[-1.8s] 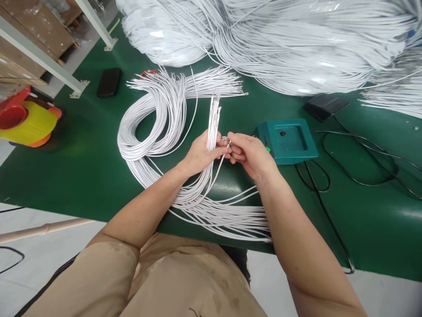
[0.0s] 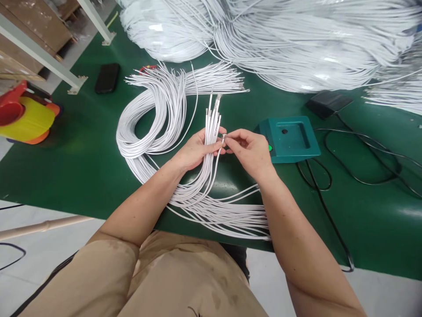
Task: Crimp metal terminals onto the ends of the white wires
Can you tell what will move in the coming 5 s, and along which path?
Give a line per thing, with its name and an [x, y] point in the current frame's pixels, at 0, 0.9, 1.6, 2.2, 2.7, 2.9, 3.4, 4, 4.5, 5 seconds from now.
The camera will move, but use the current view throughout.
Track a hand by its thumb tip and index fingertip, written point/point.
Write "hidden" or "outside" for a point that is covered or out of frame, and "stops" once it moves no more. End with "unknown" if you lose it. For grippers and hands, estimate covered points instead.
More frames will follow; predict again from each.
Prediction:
left hand: [225, 144]/[224, 133] [223, 140]/[222, 129] [222, 145]/[221, 133] [222, 139]/[219, 129] [233, 152]/[223, 143] [232, 147]/[218, 141] [236, 147]/[219, 140] [231, 143]/[224, 130] [225, 142]/[223, 131] [223, 142]/[221, 133]
right hand: [226, 140]/[224, 141] [243, 134]/[240, 136] [256, 129]/[258, 117] [213, 165]/[214, 172] [233, 132]/[233, 136] [229, 136]/[228, 141] [234, 128]/[230, 138] [231, 130]/[230, 138] [242, 134]/[237, 132] [245, 137]/[239, 141]

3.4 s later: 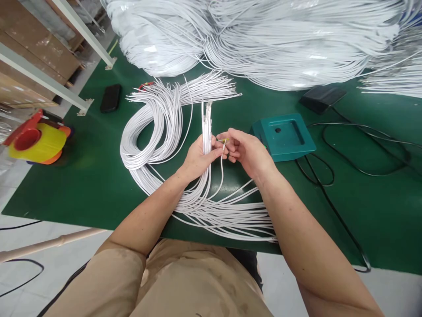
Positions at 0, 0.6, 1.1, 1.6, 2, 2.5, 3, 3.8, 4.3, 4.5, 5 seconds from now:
left hand: [229, 150]/[213, 144] [225, 147]/[218, 135] [220, 146]/[217, 136] [219, 146]/[217, 137] [217, 148]/[217, 139] [217, 144]/[213, 132] [220, 146]/[220, 139] [222, 153]/[212, 143] stops
right hand: [225, 132]/[223, 142] [222, 134]/[223, 142] [236, 137]/[232, 135] [239, 139]/[235, 143] [251, 129]/[251, 115] [217, 157]/[216, 159] [218, 183]/[223, 192] [211, 190]/[214, 194] [216, 177]/[217, 183] [229, 145]/[224, 146] [224, 142]/[224, 143]

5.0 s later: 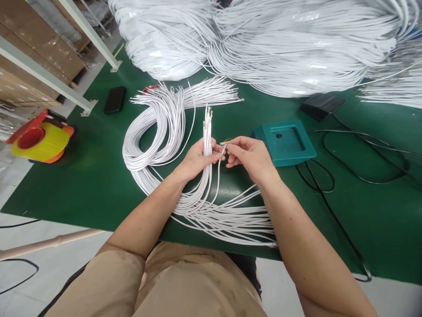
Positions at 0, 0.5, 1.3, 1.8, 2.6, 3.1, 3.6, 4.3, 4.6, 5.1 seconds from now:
left hand: [225, 156]/[213, 146] [223, 155]/[215, 146] [219, 152]/[221, 138] [218, 152]/[220, 140] [217, 150]/[215, 138] [220, 151]/[220, 140] [228, 159]/[217, 146] [228, 155]/[216, 148] [225, 153]/[220, 141] [222, 152]/[222, 141]
right hand: [226, 146]/[225, 147] [226, 136]/[224, 147] [240, 144]/[235, 144] [244, 142]/[235, 144] [242, 140]/[240, 133] [218, 179]/[223, 189] [223, 147]/[222, 151] [222, 137]/[232, 155] [224, 140]/[222, 146] [225, 145]/[223, 151]

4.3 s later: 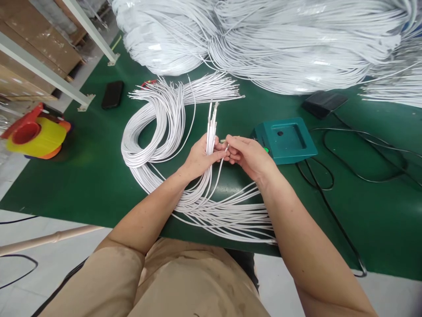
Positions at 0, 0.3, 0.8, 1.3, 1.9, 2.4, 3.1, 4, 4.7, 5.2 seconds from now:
bundle of white wires: [210, 148] [208, 147] [209, 146] [208, 144] [209, 145] [203, 143] [212, 149] stops
left hand: [229, 152]/[217, 145] [226, 150]/[220, 138] [223, 149]/[223, 138] [221, 146]/[218, 137] [219, 150]/[219, 139] [219, 144]/[214, 133] [230, 155]/[220, 148] [232, 152]/[217, 146] [228, 148]/[216, 144] [226, 148]/[226, 135]
right hand: [224, 134]/[234, 152] [225, 137]/[223, 143] [227, 142]/[224, 148] [242, 140]/[235, 140] [253, 132]/[255, 119] [214, 161]/[213, 164] [225, 138]/[227, 142] [225, 133]/[228, 148] [226, 138]/[224, 144] [225, 142]/[224, 144]

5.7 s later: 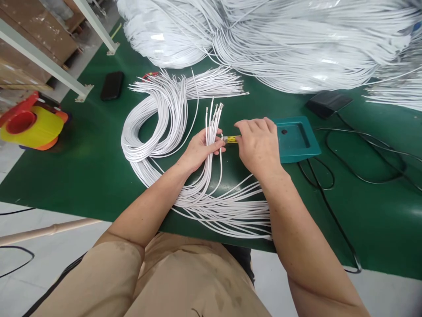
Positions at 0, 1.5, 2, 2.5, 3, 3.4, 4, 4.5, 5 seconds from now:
bundle of white wires: [210, 141] [208, 139] [222, 146] [214, 144] [213, 144] [215, 146] [214, 145] [211, 142] [211, 142]
left hand: [227, 142]/[221, 132] [222, 138]/[218, 131] [235, 153]/[233, 145] [231, 148]/[219, 142] [233, 146]/[218, 141] [234, 149]/[221, 144] [231, 146]/[230, 132] [226, 144]/[221, 135] [224, 145]/[219, 136]
right hand: [239, 136]/[232, 134] [213, 173]/[216, 179] [237, 128]/[236, 132] [222, 138]/[228, 139] [229, 136]/[233, 143] [230, 130]/[234, 145] [231, 137]/[229, 143] [243, 138]/[237, 134] [245, 139]/[238, 140]

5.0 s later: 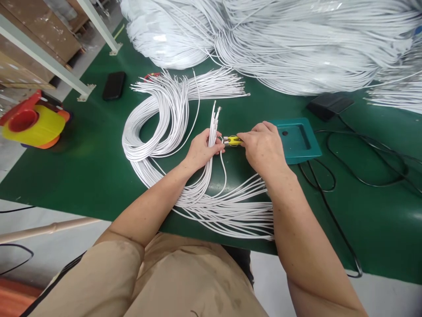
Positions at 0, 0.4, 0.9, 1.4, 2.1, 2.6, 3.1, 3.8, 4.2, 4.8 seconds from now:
right hand: [246, 140]/[239, 141] [260, 129]/[262, 115] [218, 164]/[218, 168] [228, 147]/[229, 156] [231, 142]/[234, 146] [231, 139]/[232, 142] [231, 135]/[233, 145] [230, 147]/[231, 147] [230, 141]/[228, 146] [244, 140]/[238, 137]

